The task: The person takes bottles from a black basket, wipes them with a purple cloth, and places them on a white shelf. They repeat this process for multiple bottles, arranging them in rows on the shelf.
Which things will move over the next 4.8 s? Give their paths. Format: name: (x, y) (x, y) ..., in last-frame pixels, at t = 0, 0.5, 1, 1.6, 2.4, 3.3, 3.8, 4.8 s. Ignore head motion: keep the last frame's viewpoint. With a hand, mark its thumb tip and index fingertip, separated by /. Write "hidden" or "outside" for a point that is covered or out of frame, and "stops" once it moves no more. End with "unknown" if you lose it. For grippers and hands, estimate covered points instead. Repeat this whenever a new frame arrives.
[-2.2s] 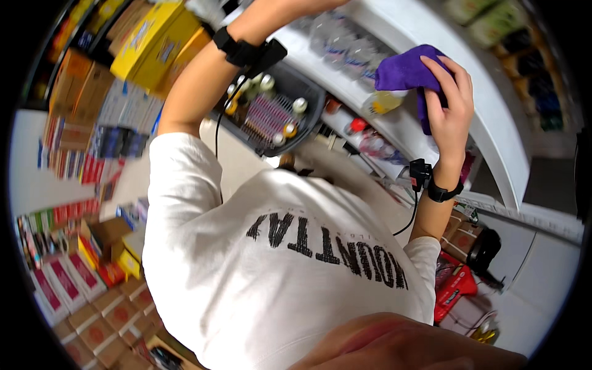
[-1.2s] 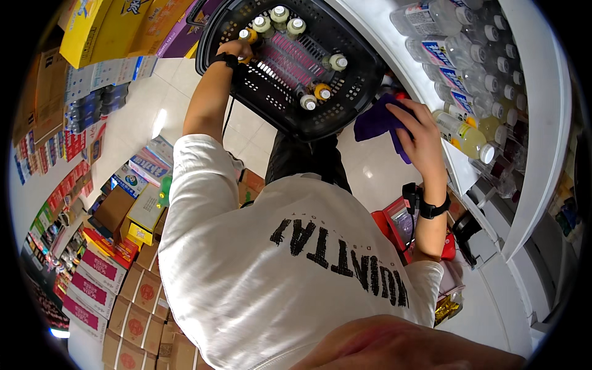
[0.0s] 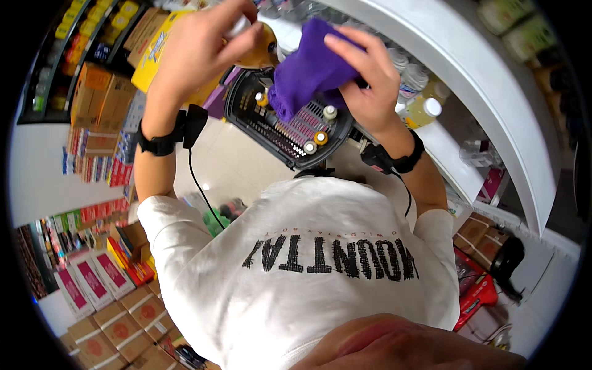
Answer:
purple cloth: (310, 69) (507, 111) (541, 131) (547, 152) stops
orange milk tea bottle with dark label: (253, 44) hidden (538, 61) hidden (561, 86) hidden (558, 69) (552, 90)
right hand: (335, 70)/(324, 42) (457, 108)/(469, 99) (540, 133)/(542, 117) unknown

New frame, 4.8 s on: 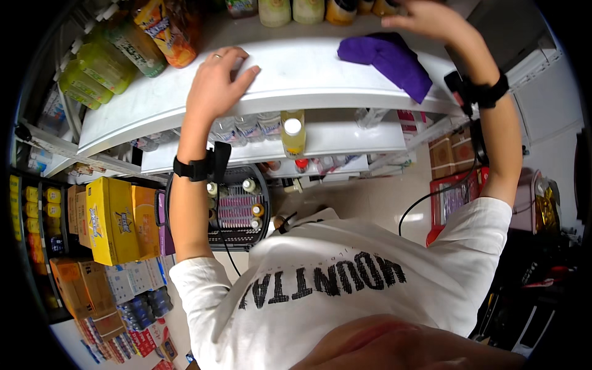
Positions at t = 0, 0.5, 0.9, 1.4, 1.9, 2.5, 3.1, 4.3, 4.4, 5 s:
purple cloth: (388, 60) (328, 112) (259, 193) (252, 208) (249, 204) (229, 207) (277, 190) (420, 74) stops
orange milk tea bottle with dark label: (197, 218) (197, 218) (197, 218) (201, 217) (207, 218) (187, 214) (236, 131) (416, 21) (409, 16) (436, 27)
left hand: (254, 68)/(241, 60) (247, 71)/(238, 61) (166, 161)/(164, 160) (199, 210)/(195, 207) (206, 215)/(198, 212) (184, 216)/(180, 209) (234, 106)/(221, 94) outside outside outside
right hand: (380, 23)/outside (357, 112)/(354, 91) (282, 188)/(274, 176) (272, 205)/(266, 193) (269, 202)/(263, 193) (250, 200)/(239, 190) (260, 185)/(258, 145) (424, 79)/(416, 58) (424, 80)/(416, 59) (426, 85)/(416, 62)

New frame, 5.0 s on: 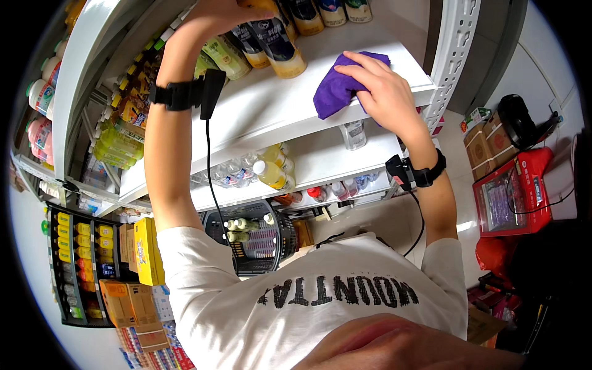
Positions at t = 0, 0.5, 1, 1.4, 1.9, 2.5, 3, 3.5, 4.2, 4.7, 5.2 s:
purple cloth: (344, 84) (343, 83) (353, 84) (264, 162) (243, 236) (246, 236) (226, 235) (168, 218) (302, 94) (296, 98) (295, 97)
orange milk tea bottle with dark label: (276, 39) (277, 30) hidden hidden hidden hidden hidden (278, 23) stops
pale green drink bottle: (231, 236) (231, 236) (231, 236) (231, 236) (234, 234) (237, 232) (198, 234) (132, 199) (192, 83) (197, 73) (193, 74)
left hand: (276, 9)/outside (273, 1)/outside (204, 110)/(189, 97) (182, 189)/(176, 178) (223, 223)/(220, 220) (230, 230)/(231, 231) (198, 232)/(192, 232) (145, 182)/(137, 184) (168, 38)/(168, 37) (170, 29)/(172, 26) (171, 34)/(166, 26)
right hand: (367, 89)/(341, 69) (358, 87)/(341, 70) (369, 82)/(348, 67) (281, 153)/(245, 149) (254, 226)/(234, 231) (256, 231)/(239, 234) (237, 225)/(215, 229) (177, 228)/(150, 219) (320, 94)/(298, 69) (317, 100)/(294, 75) (313, 101)/(293, 76)

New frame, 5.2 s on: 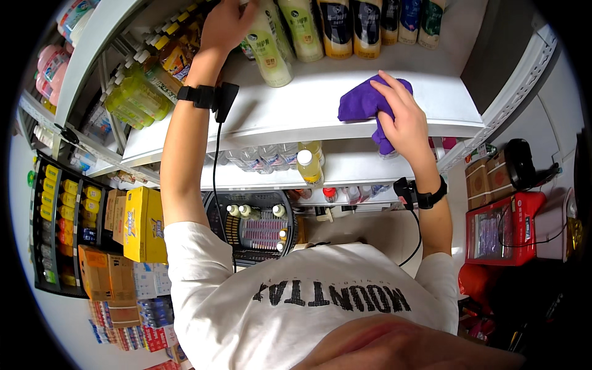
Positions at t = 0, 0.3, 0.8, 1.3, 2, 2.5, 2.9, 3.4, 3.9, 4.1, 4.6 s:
purple cloth: (370, 103) (371, 103) (353, 108) (256, 213) (259, 216) (267, 218) (240, 223) (215, 207) (316, 129) (355, 109) (354, 111)
pale green drink bottle: (267, 48) (268, 46) (270, 63) stops
pale green drink bottle: (234, 211) (234, 211) (234, 211) (234, 211) (241, 209) (235, 217) (181, 217) (179, 178) (268, 75) (297, 53) (305, 47)
left hand: outside (262, 28)/(245, 18) (259, 64)/(249, 60) (199, 178)/(201, 181) (243, 212)/(237, 207) (236, 219)/(230, 216) (176, 219)/(169, 213) (174, 155)/(159, 153) outside outside (305, 25)/outside
right hand: (385, 111)/(375, 84) (386, 110)/(376, 82) (368, 112)/(355, 85) (274, 202)/(244, 200) (272, 211)/(252, 205) (282, 211)/(260, 206) (255, 213)/(229, 211) (222, 196)/(201, 180) (327, 127)/(308, 116) (371, 114)/(355, 88) (368, 118)/(355, 93)

